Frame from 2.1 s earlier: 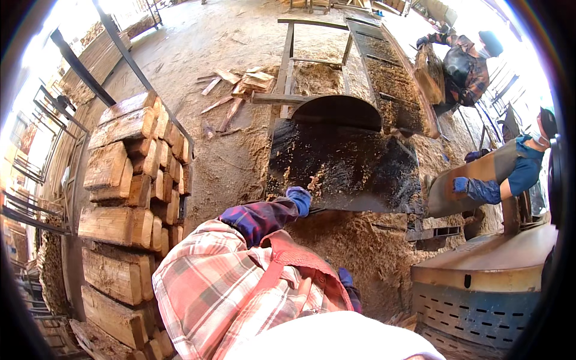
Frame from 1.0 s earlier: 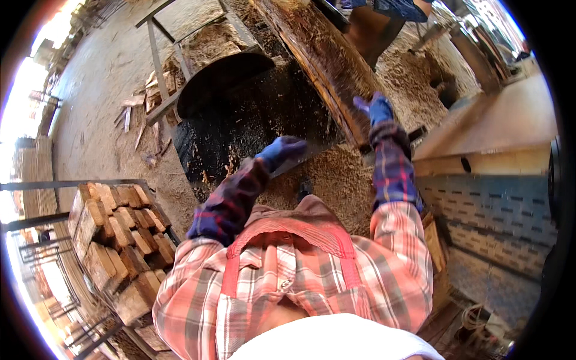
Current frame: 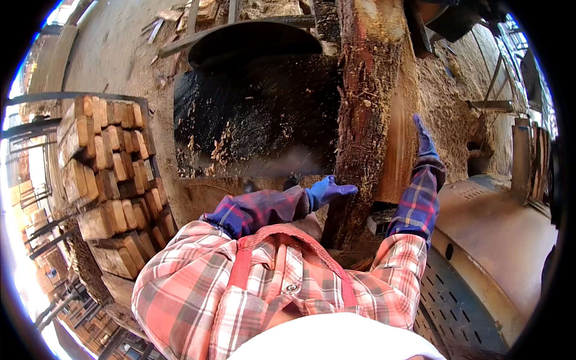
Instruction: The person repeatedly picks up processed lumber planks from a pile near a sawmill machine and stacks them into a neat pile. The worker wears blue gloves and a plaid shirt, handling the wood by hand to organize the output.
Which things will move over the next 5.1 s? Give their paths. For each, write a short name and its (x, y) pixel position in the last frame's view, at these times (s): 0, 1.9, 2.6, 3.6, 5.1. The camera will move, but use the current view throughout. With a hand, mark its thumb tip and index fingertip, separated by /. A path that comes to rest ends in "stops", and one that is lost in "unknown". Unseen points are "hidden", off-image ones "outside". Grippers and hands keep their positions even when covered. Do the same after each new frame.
long dark bark slab: (364, 117) (117, 143) hidden hidden hidden
wide brown plank: (399, 130) (217, 138) (208, 205) (208, 195) (123, 233)
left hand: (353, 190)/(356, 181) (127, 143)/(135, 133) (210, 233)/(216, 217) (256, 221)/(263, 218) (141, 276)/(126, 262)
right hand: (417, 120)/(413, 116) (247, 143)/(255, 131) (249, 229)/(260, 222) (297, 253)/(291, 250) (101, 223)/(99, 199)

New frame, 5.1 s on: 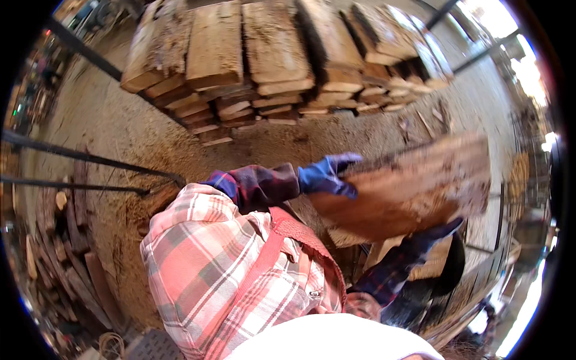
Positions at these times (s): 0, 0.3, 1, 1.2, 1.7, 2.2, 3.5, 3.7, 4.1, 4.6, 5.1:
wide brown plank: (405, 189) (275, 30) (224, 37) (224, 37) (224, 37) hidden hidden hidden hidden hidden hidden
thick bark-edged plank: (423, 256) (423, 256) (423, 256) (457, 237) (386, 146) (232, 15) hidden hidden hidden hidden hidden
rough sawdust-covered offcut: hidden hidden (428, 310) (428, 310) hidden hidden (343, 282) (293, 289) (194, 312) (205, 299) (205, 299)
pointed pale offcut: hidden hidden hidden hidden hidden hidden hidden hidden hidden (397, 287) (312, 295)
left hand: (352, 195)/(363, 161) (227, 46)/(225, 37) (384, 213)/(380, 212) (391, 229)/(386, 227) (320, 177)/(322, 167) (212, 54)/(219, 60) (376, 274)/(366, 278) (334, 304)/(323, 303) (280, 326)/(275, 322) (377, 245)/(369, 242) (327, 303)/(321, 304)
right hand: (454, 221)/(457, 211) (315, 12)/(312, 3) (360, 222)/(354, 218) (374, 280)/(370, 272) (394, 224)/(389, 220) (270, 17)/(276, 14) (296, 284)/(298, 281) (252, 271)/(253, 271) (212, 292)/(215, 292) (364, 295)/(362, 291) (284, 289)/(280, 287)

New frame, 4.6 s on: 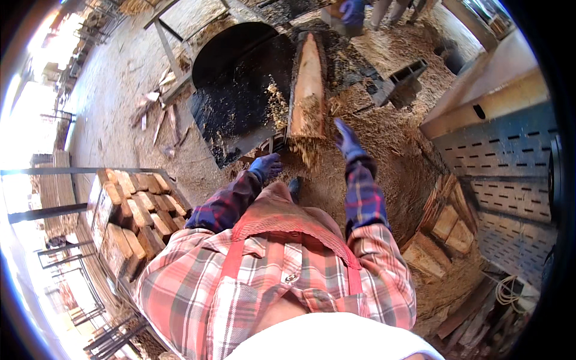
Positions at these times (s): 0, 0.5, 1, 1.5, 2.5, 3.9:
pointed pale offcut: (308, 87) (359, 185) (399, 267) stops
left hand: (277, 153)/(280, 157) (369, 171)/(374, 173) (401, 220)/(399, 223) (283, 153)/(287, 155) (297, 95)/(294, 89) (360, 68)/(333, 66)
right hand: (339, 126)/(337, 126) (370, 236)/(373, 231) (372, 280)/(368, 277) (353, 182)/(351, 185) (301, 125)/(298, 134) (344, 29)/(343, 33)

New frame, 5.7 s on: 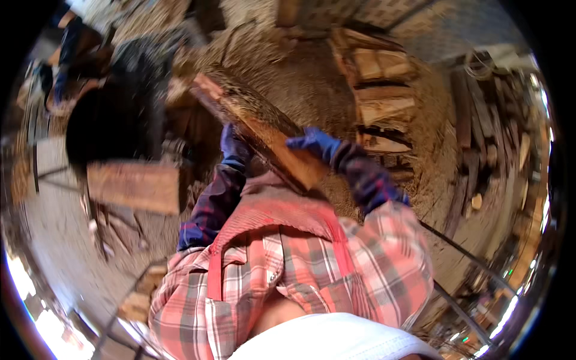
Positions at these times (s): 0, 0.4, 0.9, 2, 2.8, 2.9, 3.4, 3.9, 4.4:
reddish bark slab: (261, 128) (401, 37) hidden hidden hidden hidden hidden hidden hidden
flat reddish plank: (135, 186) (135, 186) (135, 186) (135, 186) (135, 186) (135, 186) (135, 186) (135, 186) (131, 129)
sawdust-flecked plank: hidden hidden (137, 58) (170, 71) (196, 86) (169, 111) (144, 280) (226, 339) (226, 339)
narrow wood strip: hidden hidden hidden (156, 44) (156, 44) (156, 44) (156, 44) (156, 44) (175, 94)
left hand: (236, 125)/(249, 124) (347, 43)/(347, 40) (185, 154)/(191, 149) (165, 108)/(155, 109) (178, 150)/(169, 152) (174, 165)/(161, 169) (182, 317)/(177, 314) (121, 234)/(122, 230) (166, 153)/(159, 165)
right hand: (292, 141)/(290, 133) (406, 55)/(397, 53) (216, 136)/(217, 145) (190, 70)/(188, 81) (177, 64)/(175, 79) (171, 86)/(170, 101) (100, 330)/(100, 339) (130, 196)/(127, 193) (143, 112)/(141, 100)

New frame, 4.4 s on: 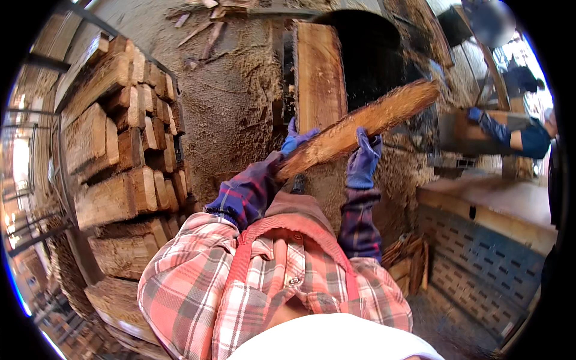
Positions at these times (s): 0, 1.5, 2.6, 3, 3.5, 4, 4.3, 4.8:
flat reddish plank: (320, 76) (84, 139) stops
narrow wood strip: (360, 128) hidden hidden hidden hidden (203, 15) stops
thick dark-edged plank: (85, 63) (85, 63) (95, 72) (91, 70) (94, 61) (75, 70) stops
left hand: (312, 129)/(293, 116) (89, 101)/(84, 97) (80, 89)/(79, 89) (81, 81)/(83, 88) (81, 69)/(77, 81) (189, 62)/(187, 51) (317, 147)/(321, 137) (327, 128)/(324, 127)
right hand: (365, 124)/(369, 115) (146, 72)/(159, 50) (93, 50)/(95, 52) (88, 37)/(97, 39) (96, 20)/(101, 20) (280, 81)/(279, 82) (399, 172)/(391, 168) (428, 156)/(410, 152)

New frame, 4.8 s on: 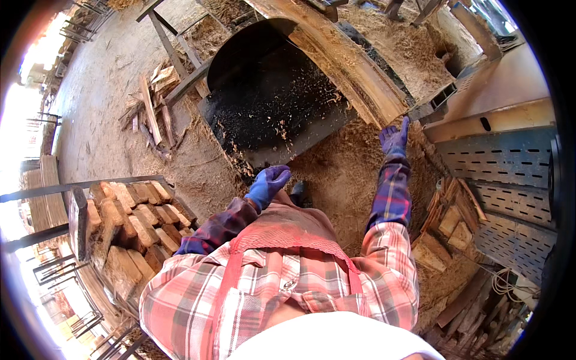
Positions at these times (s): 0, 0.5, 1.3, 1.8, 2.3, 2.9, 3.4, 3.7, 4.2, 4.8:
bunch of thin pale slabs: (351, 67) (328, 99) (431, 293) (418, 276) (418, 276) (418, 276) (418, 276) (418, 276) hidden hidden
short tan slab: hidden hidden (397, 87) (397, 87) (396, 171) (412, 320) (406, 316) hidden hidden hidden
long golden log slab: hidden hidden hidden hidden hidden hidden hidden outside outside (384, 47)
left hand: (288, 174)/(288, 171) (291, 157)/(299, 159) (434, 228)/(428, 232) (299, 117)/(299, 116) (345, 156)/(347, 155) (441, 286)/(438, 287) (360, 197)/(358, 199) (304, 208)/(305, 210) (290, 191)/(291, 190) (395, 90)/(390, 100)
right hand: (407, 118)/(389, 122) (359, 146)/(359, 135) (394, 304)/(394, 297) (384, 152)/(378, 156) (378, 184)/(388, 174) (391, 330)/(392, 332) (384, 242)/(388, 235) (364, 229)/(365, 227) (333, 208)/(332, 206) (406, 48)/(400, 46)

